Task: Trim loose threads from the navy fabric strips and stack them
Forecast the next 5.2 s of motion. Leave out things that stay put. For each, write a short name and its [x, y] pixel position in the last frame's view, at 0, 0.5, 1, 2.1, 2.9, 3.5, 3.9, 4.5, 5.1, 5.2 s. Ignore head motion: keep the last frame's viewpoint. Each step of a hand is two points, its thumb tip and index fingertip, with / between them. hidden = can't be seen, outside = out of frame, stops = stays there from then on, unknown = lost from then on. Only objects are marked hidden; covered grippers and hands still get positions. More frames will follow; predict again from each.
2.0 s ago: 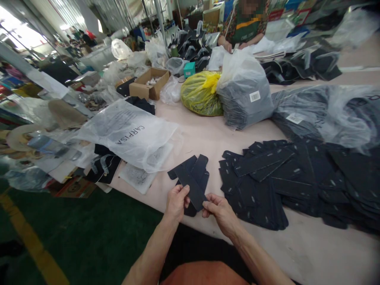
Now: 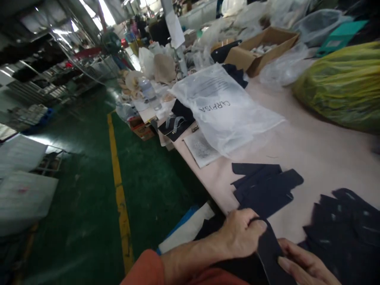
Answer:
navy fabric strip: [272, 257] [252, 247] [252, 256] [263, 279] [370, 274] stops
navy fabric strip: hidden hidden hidden hidden [263, 206] [263, 206] [262, 205] [264, 207] [265, 211] [266, 215]
left hand: [259, 219]/[260, 226] [228, 199]/[233, 201] [227, 207]/[235, 210] [225, 205]/[226, 210] [222, 212]/[228, 210] [183, 180]/[192, 175] [219, 180]/[223, 181] [223, 191]/[229, 188] [195, 184]/[196, 182] [217, 191]/[216, 188]

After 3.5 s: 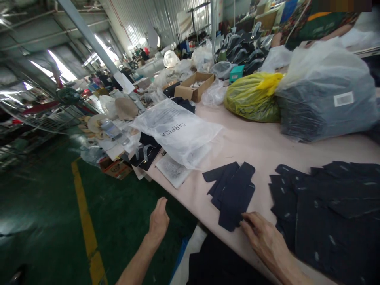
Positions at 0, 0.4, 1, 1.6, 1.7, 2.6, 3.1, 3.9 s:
navy fabric strip: [237, 206] [236, 205] [237, 206] [235, 210] [236, 213] [225, 212] [228, 211] [377, 216]
left hand: [163, 210]/[170, 200] [193, 195]/[197, 194] [200, 205]/[204, 199] [173, 209]/[175, 207] [193, 207]/[193, 204] [221, 192]/[220, 192] [217, 187]/[221, 190] [227, 199]/[229, 198]
right hand: [244, 221]/[241, 218] [239, 205]/[241, 201] [237, 207]/[240, 206] [237, 208]/[243, 212] [238, 210]/[244, 215] [238, 225]/[237, 218] [244, 228]/[243, 232] [255, 214]/[250, 210]

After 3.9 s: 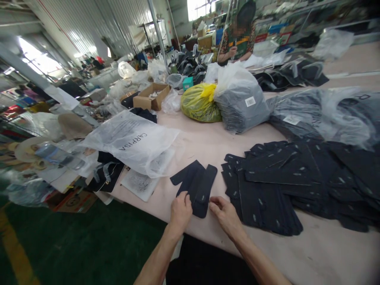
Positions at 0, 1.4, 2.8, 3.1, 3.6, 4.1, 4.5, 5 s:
navy fabric strip: [193, 190] [192, 192] [188, 210] [197, 225] [211, 244] [211, 245] [212, 249] [212, 253]
left hand: [190, 197]/[192, 196] [195, 206]/[189, 199] [158, 196]/[162, 200] [176, 202]/[174, 209] [190, 211]/[190, 213] [189, 217]/[195, 216] [189, 217]/[194, 221] [188, 218]/[192, 222]
right hand: [211, 203]/[209, 201] [202, 209]/[204, 215] [205, 226]/[205, 232] [204, 231]/[194, 224] [199, 227]/[195, 226] [197, 227]/[196, 222] [197, 230]/[194, 225] [195, 231]/[193, 228]

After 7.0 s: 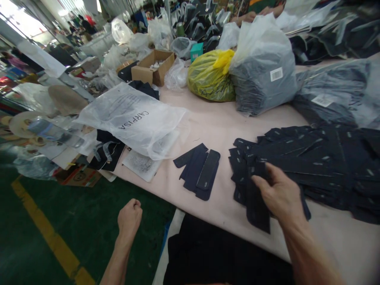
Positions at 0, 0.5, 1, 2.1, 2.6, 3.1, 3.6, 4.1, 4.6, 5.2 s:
navy fabric strip: [258, 196] [274, 188] stops
navy fabric strip: [208, 169] [208, 169] [208, 169] [209, 169] [210, 169] [207, 170] [202, 175] [197, 181] [200, 185] [197, 184]
left hand: [136, 207]/[141, 207] [140, 212]/[144, 214] [146, 208]/[149, 203] [135, 212]/[140, 210] [142, 213]/[144, 215] unknown
right hand: [251, 176]/[257, 165] [204, 189]/[208, 184] [206, 190]/[210, 180] [216, 158]/[218, 147] [220, 158]/[223, 160] [217, 181]/[220, 185] [217, 193]/[216, 198] [211, 200]/[208, 203] [207, 202]/[206, 206] [206, 203]/[206, 208]

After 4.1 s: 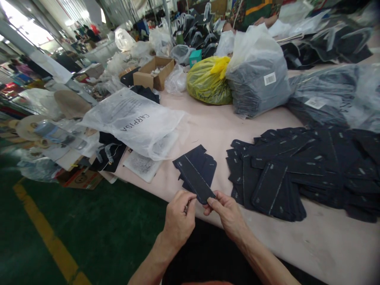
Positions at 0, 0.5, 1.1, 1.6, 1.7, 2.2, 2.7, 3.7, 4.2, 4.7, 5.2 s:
navy fabric strip: [195, 180] [198, 185] [195, 183] [289, 152] stops
navy fabric strip: hidden hidden hidden [205, 179] [205, 179] [203, 182] [201, 181] [191, 177] [199, 182] [243, 160] [243, 160]
left hand: [192, 201]/[197, 200] [197, 201]/[202, 200] [187, 196]/[191, 196] [137, 209]/[139, 206] [141, 210]/[141, 207] [145, 215]/[148, 212] [156, 193]/[158, 189] [139, 216]/[144, 214] [175, 193]/[177, 198] [191, 188]/[187, 182] [191, 189]/[189, 185]
right hand: [208, 197]/[205, 201] [204, 199]/[203, 204] [203, 201]/[203, 206] [248, 189]/[249, 183] [231, 187]/[232, 179] [212, 167]/[213, 162] unknown

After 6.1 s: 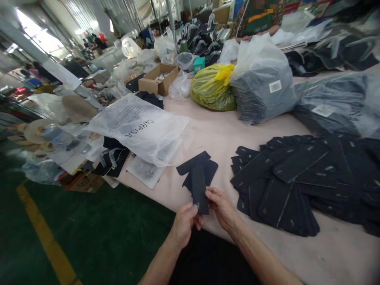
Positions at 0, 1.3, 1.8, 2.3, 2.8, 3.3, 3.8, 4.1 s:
navy fabric strip: [199, 189] [215, 226] [218, 225] [254, 188] [251, 190] stops
navy fabric strip: hidden [197, 174] [197, 174] [197, 174] [197, 174] [195, 172] [195, 181] [189, 187]
left hand: [198, 205]/[203, 213] [199, 206]/[203, 205] [170, 193]/[173, 196] [146, 215]/[148, 218] [155, 214]/[158, 213] [181, 191]/[183, 190] [171, 202]/[172, 200] [148, 215]/[150, 210]
right hand: [205, 192]/[203, 192] [205, 209]/[203, 208] [208, 205]/[208, 207] [243, 173]/[245, 163] [190, 182]/[196, 167] [204, 180]/[201, 171] [205, 192]/[200, 188] [205, 200]/[197, 197]

